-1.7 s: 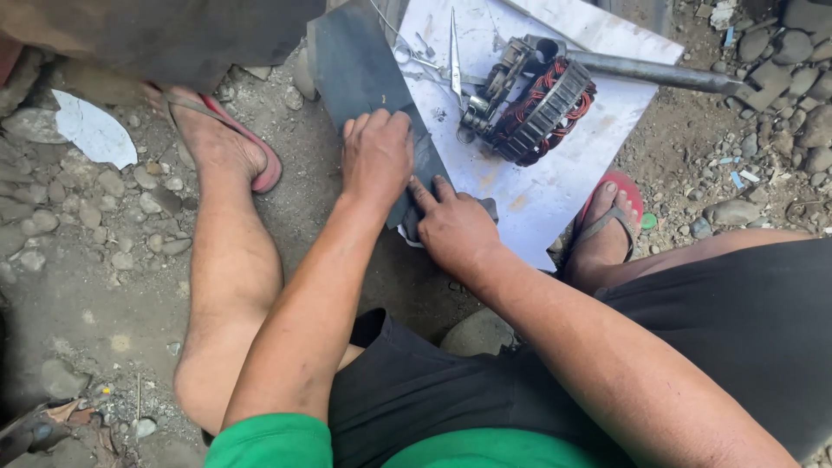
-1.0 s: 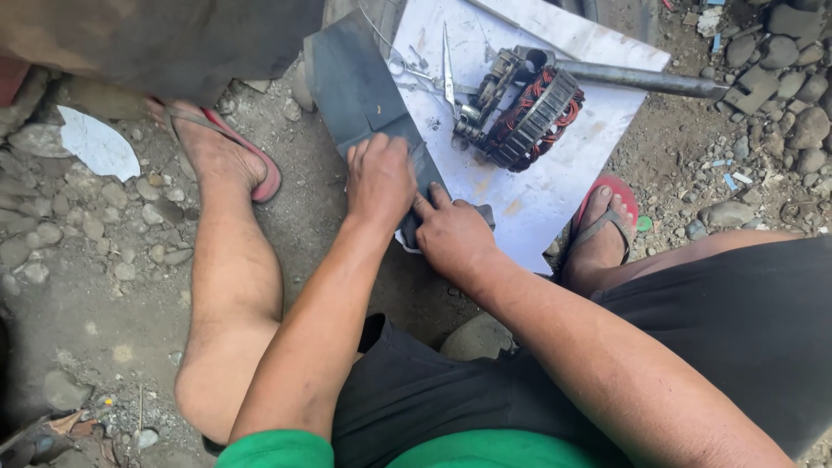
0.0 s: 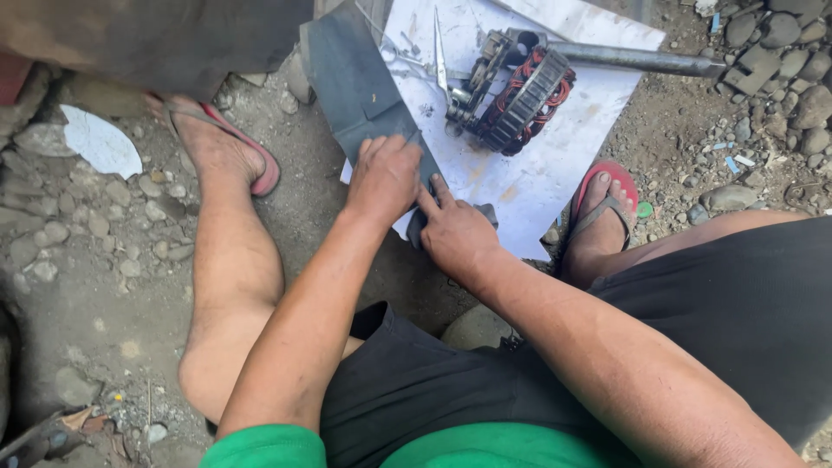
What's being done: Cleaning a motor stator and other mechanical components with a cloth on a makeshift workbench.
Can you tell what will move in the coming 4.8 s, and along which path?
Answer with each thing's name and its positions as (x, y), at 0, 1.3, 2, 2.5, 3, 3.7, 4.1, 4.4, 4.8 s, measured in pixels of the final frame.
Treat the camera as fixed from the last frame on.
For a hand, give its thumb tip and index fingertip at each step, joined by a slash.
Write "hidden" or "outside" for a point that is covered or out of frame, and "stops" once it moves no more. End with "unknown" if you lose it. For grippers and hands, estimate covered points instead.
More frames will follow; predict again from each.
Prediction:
left hand: (414, 163)/(411, 162) (417, 151)/(416, 150) (410, 143)/(407, 141) (408, 147)/(406, 144) (406, 155)/(403, 150) (407, 171)/(405, 152) (407, 155)/(404, 149) (411, 154)/(408, 149) (416, 159)/(415, 153)

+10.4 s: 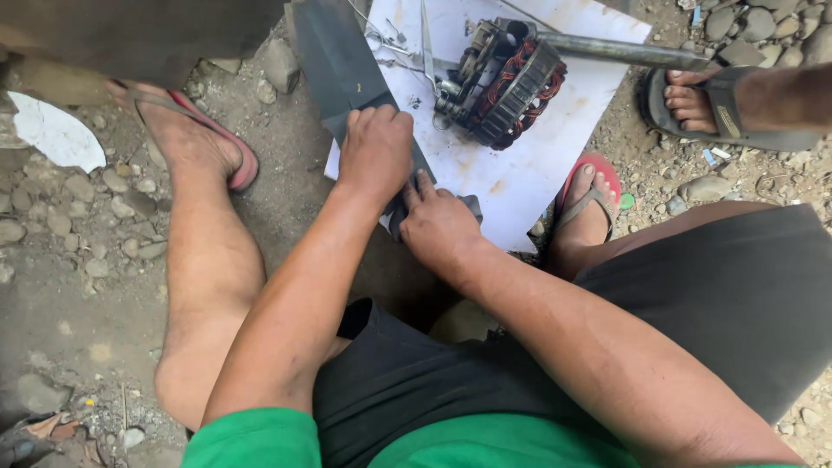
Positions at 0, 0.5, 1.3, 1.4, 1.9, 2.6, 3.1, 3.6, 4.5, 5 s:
dark gray sandpaper sheet: (355, 87) (350, 89) (353, 87) (349, 91) (352, 86) (360, 125) (214, 191) stops
dark gray cloth: (397, 224) (395, 221) (396, 223) (394, 223) (395, 221) (392, 225) (411, 182) (375, 188) (392, 173) (390, 187)
small carbon brush with copper lead: hidden hidden hidden hidden hidden (307, 142) (309, 207) (293, 213) (282, 194) (321, 210)
left hand: (400, 150)/(401, 139) (397, 158)/(399, 147) (401, 150)/(403, 144) (398, 152)/(400, 148) (398, 152)/(398, 139) (304, 147)/(292, 123) (303, 214)/(308, 183) (281, 217)/(285, 187) (293, 202)/(265, 180) (309, 220)/(313, 202)
right hand: (411, 225)/(413, 217) (414, 228)/(415, 221) (413, 226)/(413, 220) (413, 226)/(413, 221) (414, 226)/(414, 221) (414, 227)/(414, 225) (388, 197)/(401, 186) (343, 199)/(369, 218) (344, 173)/(355, 169) (347, 184)/(354, 179)

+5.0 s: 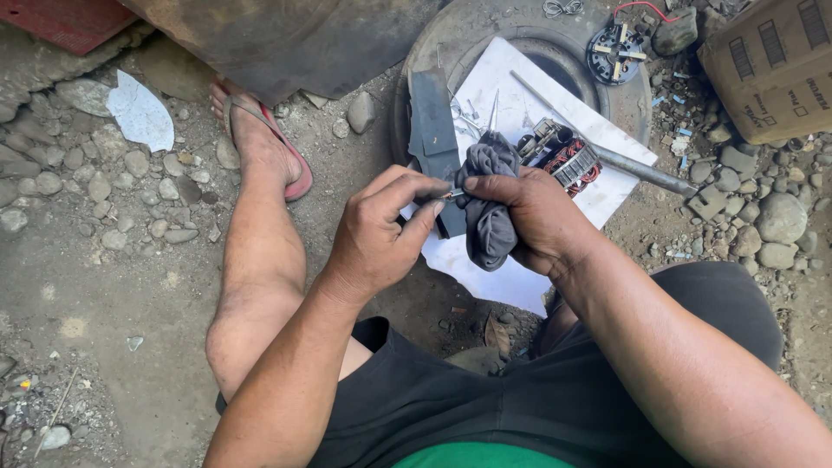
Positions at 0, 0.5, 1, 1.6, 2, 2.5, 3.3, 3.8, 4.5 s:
dark gray sandpaper sheet: (435, 146) (435, 146) (435, 146) (435, 146) (435, 146) (453, 148) (451, 150) (449, 152) (451, 138)
dark gray cloth: (490, 198) (490, 202) (493, 195) (514, 164) (534, 147) (464, 222) (448, 259) (456, 268) (451, 255)
small carbon brush with copper lead: (450, 195) (445, 185) (459, 200) (489, 179) (501, 151) (442, 152) (434, 182) hidden hidden
left hand: (436, 201)/(448, 187) (425, 186)/(426, 179) (449, 204)/(450, 196) (487, 182)/(481, 170) (495, 159)/(495, 144) (439, 162)/(440, 145) (435, 186)/(433, 177) (442, 211)/(442, 211) (448, 202)/(448, 199)
right hand: (460, 187)/(462, 187) (461, 181)/(462, 185) (462, 183)/(465, 183) (499, 169)/(507, 179) (512, 145)/(516, 156) (468, 237)/(466, 234) (463, 269)/(461, 265) (474, 278)/(469, 274) (469, 268)/(466, 264)

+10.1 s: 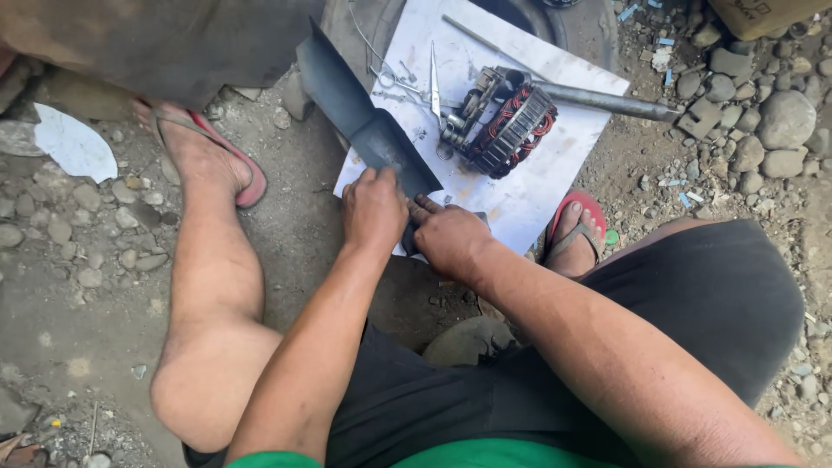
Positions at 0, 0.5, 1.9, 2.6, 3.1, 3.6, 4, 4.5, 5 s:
left hand: (400, 190)/(395, 185) (398, 180)/(392, 177) (399, 183)/(393, 178) (399, 182)/(393, 175) (398, 178)/(395, 173) (401, 192)/(396, 190) (397, 179)/(394, 179) (398, 187)/(392, 186) (383, 204)/(376, 200)

